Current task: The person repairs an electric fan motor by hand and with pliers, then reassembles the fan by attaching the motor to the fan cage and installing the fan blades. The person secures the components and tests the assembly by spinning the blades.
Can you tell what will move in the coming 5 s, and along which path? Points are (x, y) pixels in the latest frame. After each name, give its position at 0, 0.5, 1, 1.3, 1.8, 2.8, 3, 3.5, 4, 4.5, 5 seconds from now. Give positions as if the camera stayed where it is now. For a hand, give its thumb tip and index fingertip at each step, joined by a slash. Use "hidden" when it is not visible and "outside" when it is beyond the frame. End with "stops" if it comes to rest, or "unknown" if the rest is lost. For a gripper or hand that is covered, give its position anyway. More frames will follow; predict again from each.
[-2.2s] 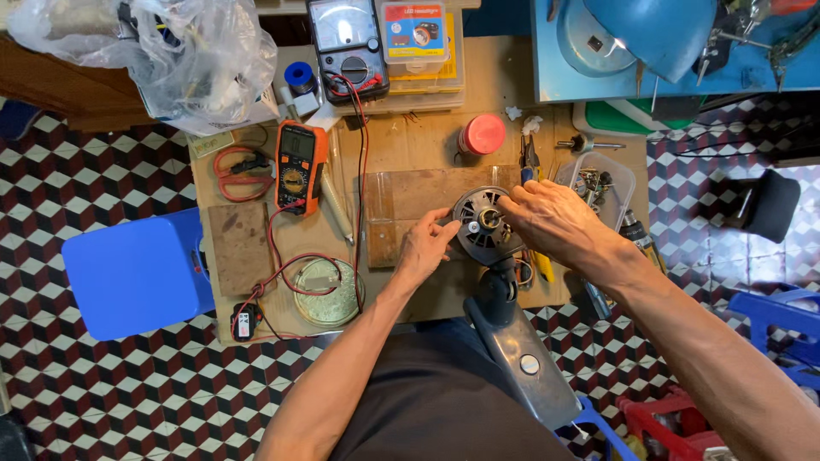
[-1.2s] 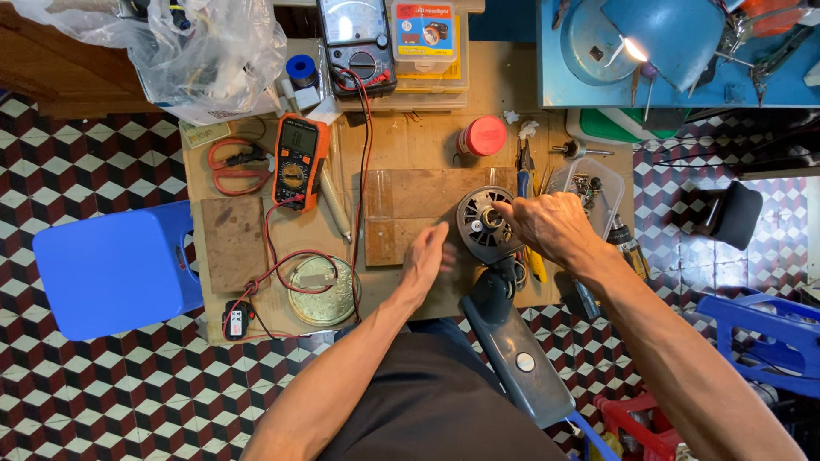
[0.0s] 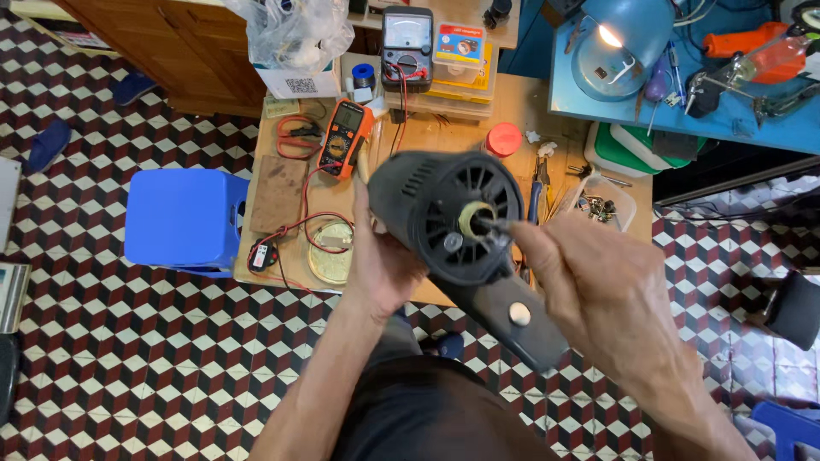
dark gray fan motor with stand: (451, 218) (477, 138) (477, 126) (480, 110) (480, 104) (483, 106) (481, 106) (461, 123) (483, 98) (492, 110) (487, 113)
red-handled pliers: hidden (529, 242) (529, 242) (529, 242) (529, 242) (529, 242) (529, 242) (529, 242) (526, 249) (663, 177) (690, 207)
left hand: (356, 187)/(427, 191) (424, 118)/(422, 104) (416, 87)/(431, 93) (418, 59)/(438, 72) (436, 51)/(427, 68) (432, 51)/(426, 69) (432, 49)/(431, 67) (433, 62)/(431, 75) (444, 65)/(436, 70) (456, 83)/(437, 74) (451, 86)/(433, 76)
right hand: (526, 239)/(541, 255) (587, 200)/(562, 229) (596, 172)/(576, 222) (571, 182)/(562, 186) (610, 177)/(560, 200) (635, 164)/(570, 199) (582, 176)/(559, 201) (584, 207)/(558, 217) (528, 235)/(531, 237) (638, 213)/(685, 174) (651, 211)/(660, 199)

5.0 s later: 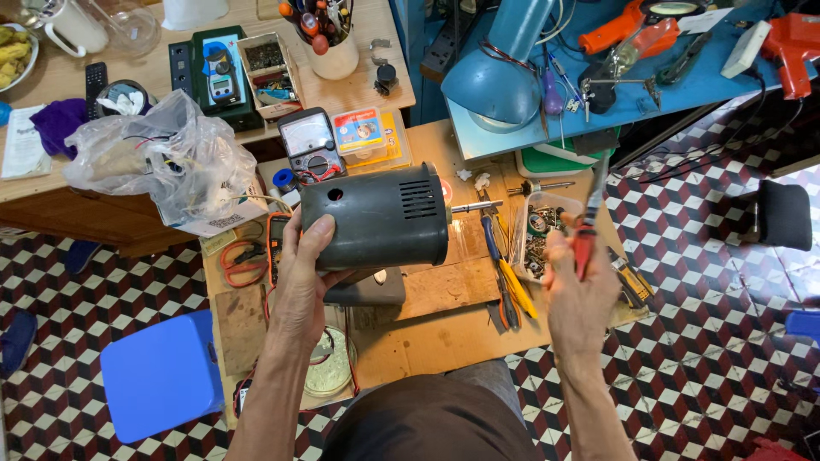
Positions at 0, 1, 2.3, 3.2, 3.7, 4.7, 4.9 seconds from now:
dark gray fan motor with stand: (374, 222) (370, 219) (368, 223) (373, 227) (370, 224) (379, 238) (382, 242)
red-handled pliers: (588, 230) (500, 236) (449, 287) (485, 252) (473, 272) (459, 286) (459, 286)
left hand: (323, 225)/(316, 202) (318, 223)/(321, 206) (310, 232)/(309, 204) (336, 219)/(323, 200) (325, 220)/(319, 200) (339, 224)/(326, 194) (342, 225)/(330, 194)
right hand: (557, 247)/(563, 228) (496, 264)/(488, 253) (471, 238)/(474, 244) (483, 259)/(469, 262) (466, 286)/(465, 294) (500, 243)/(494, 247) (526, 217)/(508, 264)

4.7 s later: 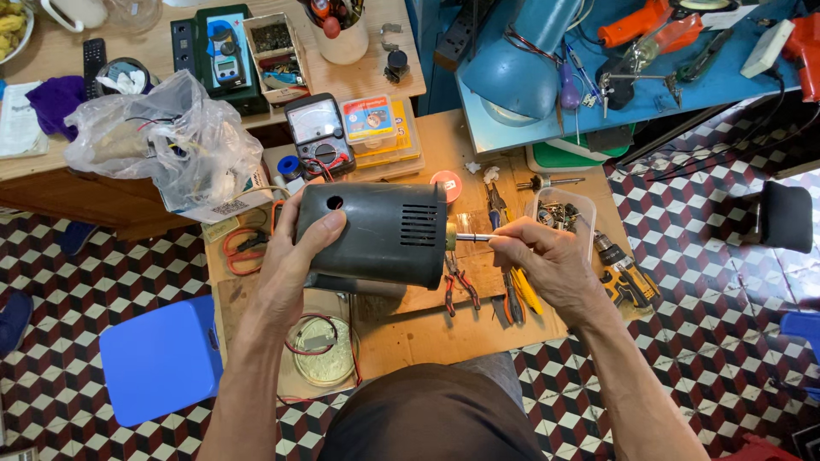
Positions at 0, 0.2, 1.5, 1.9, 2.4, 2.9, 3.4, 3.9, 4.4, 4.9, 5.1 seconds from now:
dark gray fan motor with stand: (374, 234) (376, 238) (377, 235) (375, 235) (372, 234) (370, 233) (365, 235) (335, 230) (404, 254) (424, 268) (440, 270)
left hand: (333, 221)/(320, 187) (336, 221)/(324, 187) (337, 222)/(325, 189) (336, 222)/(325, 189) (334, 220)/(325, 186) (332, 220)/(323, 188) (318, 216)/(316, 188) (263, 202)/(297, 188) (358, 242)/(403, 243) (401, 263)/(429, 257) (408, 272)/(430, 273)
right hand: (498, 242)/(492, 245) (525, 216)/(505, 262) (486, 266)/(495, 227) (486, 255)/(484, 239) (493, 242)/(488, 256) (500, 236)/(499, 264) (407, 294)/(405, 253) (364, 269)/(363, 248) (439, 306)/(451, 272) (456, 321)/(467, 288) (464, 322)/(478, 291)

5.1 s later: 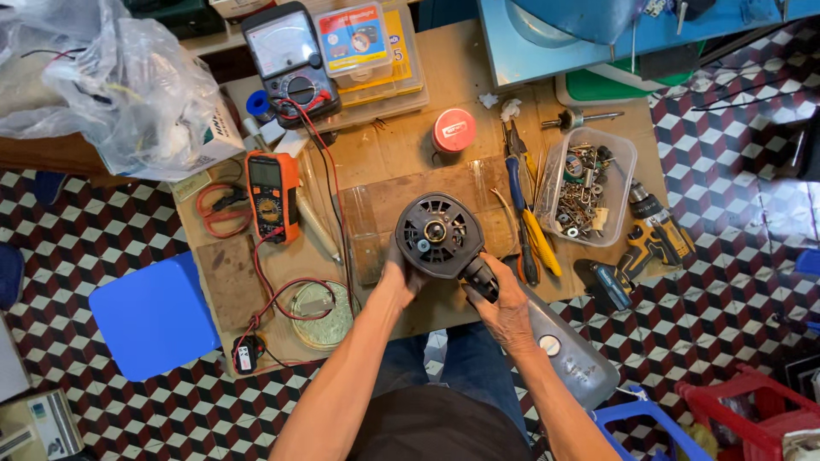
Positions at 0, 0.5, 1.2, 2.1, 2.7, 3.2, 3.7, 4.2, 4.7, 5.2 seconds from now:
dark gray fan motor with stand: (439, 241) (423, 254) (436, 252) (446, 245) (429, 251) (439, 239) outside stops
flat brown wooden block: (232, 280) (232, 280) (197, 303) (374, 249) (372, 260) (372, 260) (372, 260) hidden hidden hidden
left hand: (404, 227)/(430, 227) (395, 257)/(412, 261) (256, 306)/(190, 302) (404, 275)/(373, 215) (412, 276)/(391, 231) (400, 276)/(382, 253) (600, 451)/(582, 455) outside outside outside
right hand: (466, 289)/(484, 256) (450, 293)/(460, 258) (461, 295)/(461, 262) (464, 289)/(470, 264) (439, 289)/(454, 246) (578, 364)/(617, 349) outside outside outside outside

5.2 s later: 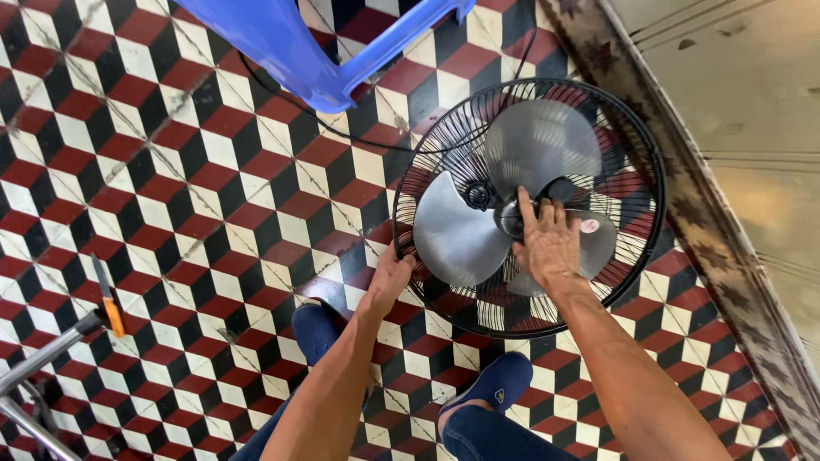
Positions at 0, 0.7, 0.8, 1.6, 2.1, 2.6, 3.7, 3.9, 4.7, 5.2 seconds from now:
gray three-blade fan propeller: (516, 215) (619, 317) (643, 343) (556, 379) (466, 349) (259, 384) (280, 344) (279, 337) (85, 342) (192, 351)
black front fan grille with thick rim: (529, 209) (395, 282) (388, 309) outside outside (258, 417) (262, 394) (276, 384) (55, 392) (234, 309)
black rear wire fan grille: (525, 211) (386, 304) (378, 339) outside outside outside outside outside outside outside
left hand: (409, 258)/(415, 244) (298, 401)/(305, 383) (285, 452)/(293, 427) outside outside outside outside outside unknown
right hand: (514, 247)/(522, 186) (614, 444)/(681, 367) outside/(719, 421) outside outside outside (477, 336)/(486, 301) (483, 330)/(477, 308) (388, 229)/(400, 204) (420, 281)/(409, 267)

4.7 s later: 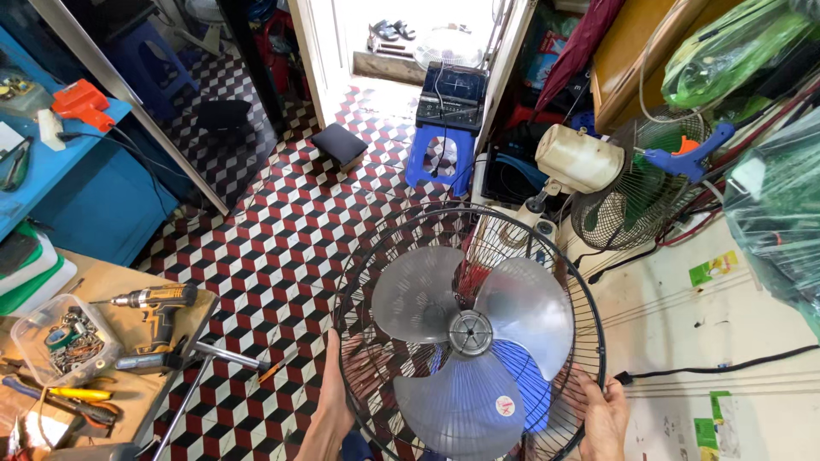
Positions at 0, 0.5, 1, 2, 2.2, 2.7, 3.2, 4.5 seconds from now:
gray three-blade fan propeller: (470, 333) (458, 366) (508, 404) outside outside hidden hidden hidden
black front fan grille with thick rim: (470, 336) (461, 374) (518, 410) outside outside hidden hidden hidden
black rear wire fan grille: (451, 330) (428, 345) (302, 333) (171, 459) outside outside outside outside
left hand: (331, 332)/(369, 338) (315, 350)/(347, 358) (182, 384)/(223, 382) outside outside outside outside outside
right hand: (582, 377)/(588, 376) (565, 422)/(560, 417) outside (422, 434)/(396, 420) outside/(266, 437) outside outside outside

